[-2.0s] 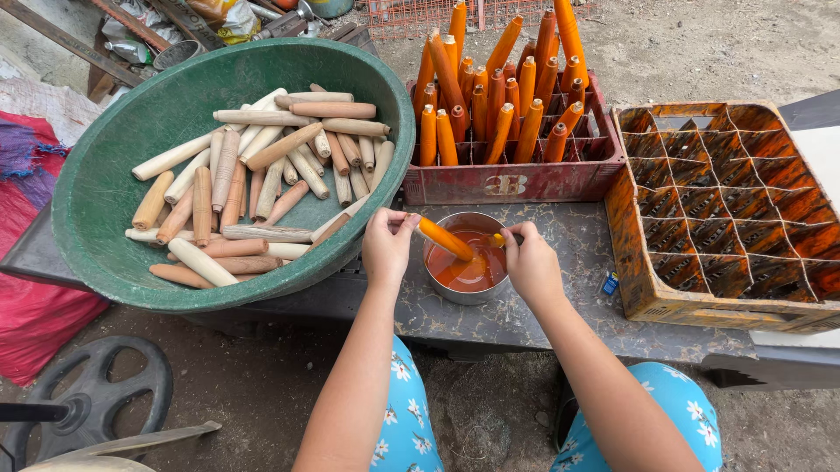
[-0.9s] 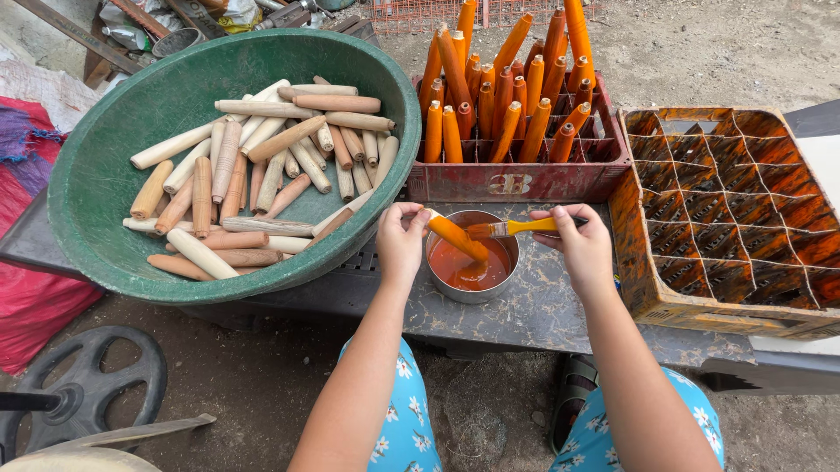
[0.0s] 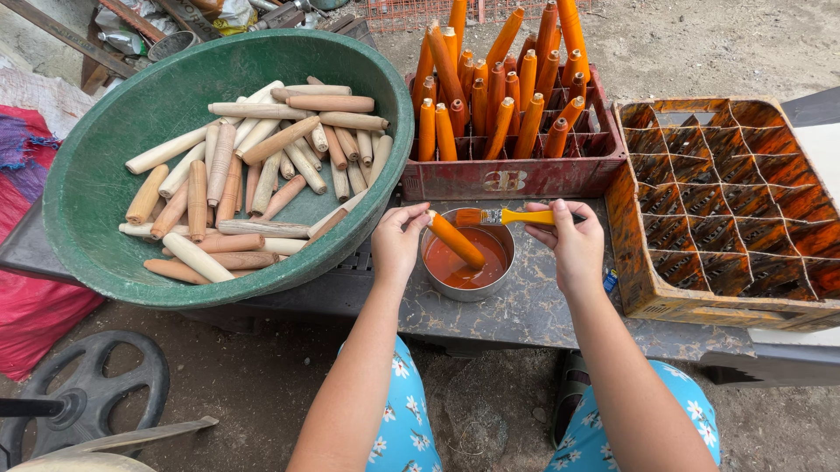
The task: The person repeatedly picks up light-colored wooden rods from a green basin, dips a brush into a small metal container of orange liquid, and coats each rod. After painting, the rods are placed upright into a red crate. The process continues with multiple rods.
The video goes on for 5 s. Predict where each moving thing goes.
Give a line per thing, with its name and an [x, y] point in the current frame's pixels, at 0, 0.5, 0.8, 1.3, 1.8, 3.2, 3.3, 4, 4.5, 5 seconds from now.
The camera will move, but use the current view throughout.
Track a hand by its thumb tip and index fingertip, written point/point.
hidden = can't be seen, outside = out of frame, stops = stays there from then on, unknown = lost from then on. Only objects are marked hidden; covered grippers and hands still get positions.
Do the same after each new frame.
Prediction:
yellow-handled paintbrush: [509, 216] [504, 233] [513, 230] [495, 229] [492, 249] [499, 231] [499, 225] [502, 219] [505, 222] [510, 217]
wooden rod: [455, 241] [453, 241] [450, 246] [441, 242] [438, 238] [446, 247] [446, 247] [445, 245] [451, 245] [453, 245]
left hand: [428, 216]/[427, 206] [419, 213]/[415, 194] [420, 216]/[410, 200] [412, 212]/[401, 213] [413, 208]/[400, 212] [414, 211]/[415, 215] [414, 211]/[416, 213] [416, 214]/[410, 211] [429, 215]/[417, 205] [435, 218]/[421, 214]
right hand: [562, 201]/[554, 206] [546, 207]/[543, 214] [542, 210]/[541, 216] [513, 222]/[512, 223] [517, 226]/[516, 231] [514, 221]/[516, 223] [535, 209]/[531, 213] [556, 205]/[549, 210] [559, 205]/[552, 211] [566, 200]/[558, 206]

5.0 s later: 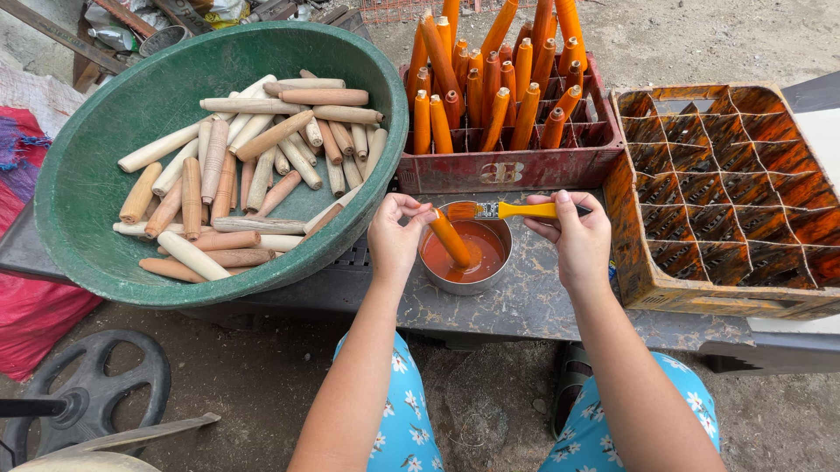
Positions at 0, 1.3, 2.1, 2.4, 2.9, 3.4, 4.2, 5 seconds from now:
yellow-handled paintbrush: [508, 210] [494, 235] [505, 222] [494, 225] [504, 214] [503, 225] [504, 224] [498, 241]
wooden rod: [450, 239] [441, 237] [439, 243] [442, 245] [452, 241] [449, 242] [451, 245] [433, 245]
left hand: [432, 212]/[418, 208] [409, 209]/[403, 203] [407, 212]/[409, 200] [415, 213]/[405, 185] [435, 212]/[417, 175] [428, 210]/[416, 172] [434, 211]/[411, 168] [405, 211]/[365, 175]
right hand: [564, 192]/[556, 198] [528, 208]/[525, 214] [518, 209]/[521, 210] [512, 211]/[513, 214] [559, 196]/[551, 203] [546, 200]/[541, 207] [550, 200]/[545, 208] [503, 230]/[511, 232]

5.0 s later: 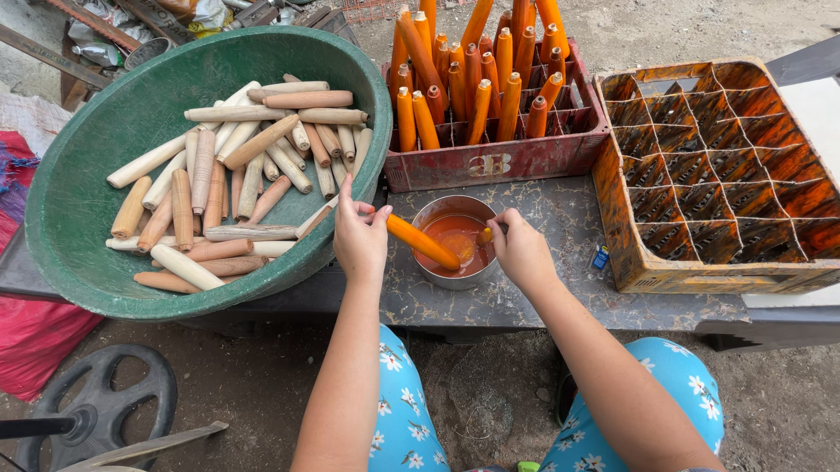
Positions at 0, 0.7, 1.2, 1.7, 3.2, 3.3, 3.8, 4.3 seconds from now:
yellow-handled paintbrush: [486, 235] [490, 239] [480, 240] [493, 235] [496, 214] [495, 210] [501, 231] [502, 230]
wooden rod: [421, 243] [421, 241] [427, 241] [429, 240] [431, 213] [431, 216] [437, 231] [432, 229]
left hand: [390, 211]/[347, 178] [389, 211]/[340, 186] [396, 212]/[354, 199] [399, 212]/[369, 203] [430, 180]/[416, 178] [430, 181]/[412, 181] [431, 188]/[414, 190] [432, 200]/[419, 196]
right hand: [490, 223]/[498, 224] [506, 215]/[508, 221] [491, 226]/[498, 227] [512, 212]/[512, 218] [528, 192]/[524, 195] [536, 191]/[531, 195] [515, 208]/[518, 212] [511, 208]/[516, 213]

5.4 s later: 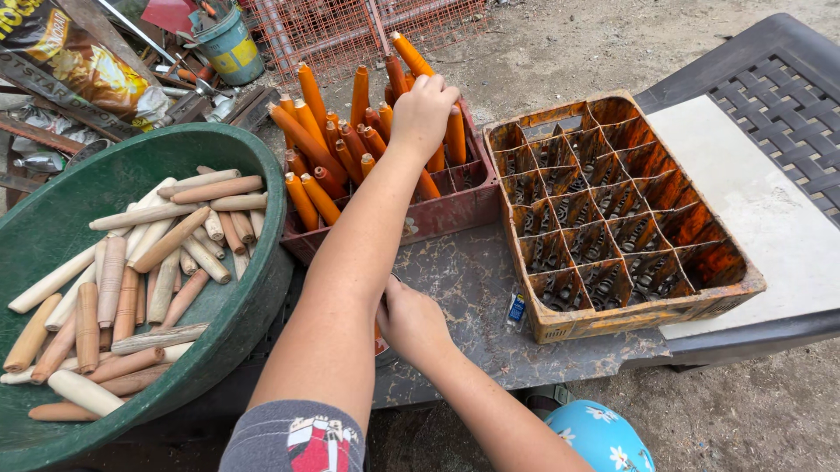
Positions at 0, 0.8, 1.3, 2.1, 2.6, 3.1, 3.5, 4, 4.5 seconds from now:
yellow-handled paintbrush: hidden [383, 320] [365, 313] [368, 304] [370, 305] [372, 293] [378, 321] [382, 291] [392, 304]
wooden rod: [454, 132] [448, 156] stops
wooden rod: hidden hidden hidden hidden hidden [159, 242] [306, 329] [332, 316] [332, 318]
left hand: [454, 107]/[452, 100] [156, 210]/[152, 191] [232, 300]/[225, 290] [266, 236]/[263, 247] [243, 240]/[238, 241] [95, 240]/[88, 231] [261, 314]/[256, 311] [295, 299]/[292, 296] [298, 300]/[296, 295]
right hand: [375, 300]/[380, 287] [382, 303]/[394, 301] [369, 308]/[377, 303] [375, 302]/[379, 294] [371, 308]/[379, 301] [376, 293]/[382, 286] [380, 318]/[386, 312] [420, 268]/[419, 274] [417, 276]/[419, 280]

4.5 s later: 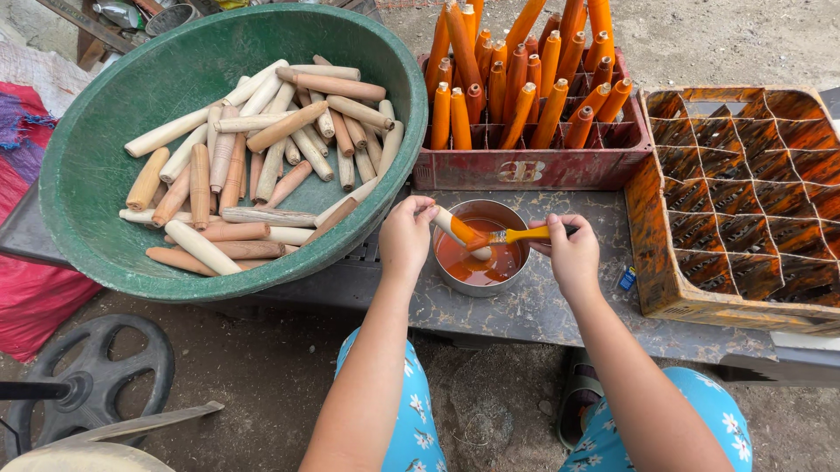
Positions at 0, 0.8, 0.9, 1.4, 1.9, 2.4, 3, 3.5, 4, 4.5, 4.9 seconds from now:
yellow-handled paintbrush: [516, 236] [511, 232] [516, 226] [500, 229] [521, 212] [524, 217] [528, 210] [527, 214] [519, 243] [516, 224] [507, 239]
left hand: [434, 207]/[429, 203] [438, 207]/[435, 202] [438, 207]/[434, 202] [433, 204]/[431, 200] [442, 205]/[441, 198] [442, 207]/[441, 201] [449, 213]/[448, 194] [450, 211]/[449, 194] [442, 210]/[441, 201] [444, 210]/[440, 202] [433, 212]/[425, 198]
right hand: [555, 214]/[551, 219] [542, 215]/[539, 220] [547, 210]/[545, 216] [508, 228]/[511, 225] [581, 199]/[570, 206] [574, 200]/[569, 206] [593, 197]/[581, 202] [589, 197]/[578, 203] [540, 222]/[542, 229] [560, 203]/[556, 208] [512, 228]/[522, 229]

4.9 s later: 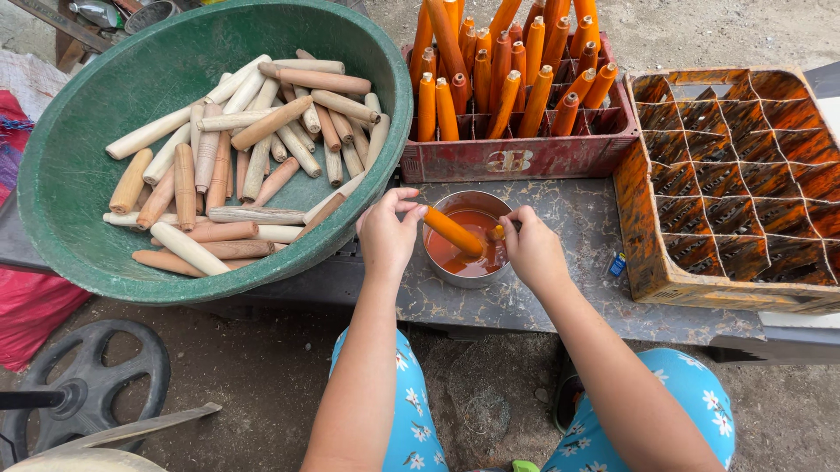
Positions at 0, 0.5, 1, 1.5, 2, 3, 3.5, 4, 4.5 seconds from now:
yellow-handled paintbrush: [497, 232] [508, 234] [496, 241] [496, 236] [505, 236] [512, 215] [505, 230] [498, 246] [496, 245]
left hand: [422, 207]/[413, 193] [415, 210]/[409, 198] [417, 212]/[408, 200] [419, 206]/[408, 215] [417, 210]/[409, 205] [434, 209]/[429, 201] [422, 213]/[419, 204] stops
right hand: [502, 221]/[512, 222] [532, 208]/[533, 216] [507, 223]/[513, 225] [510, 219]/[515, 223] [500, 226]/[509, 226] [569, 196]/[562, 203] [548, 203]/[545, 209] [511, 228]/[517, 232] [511, 223]/[516, 228]

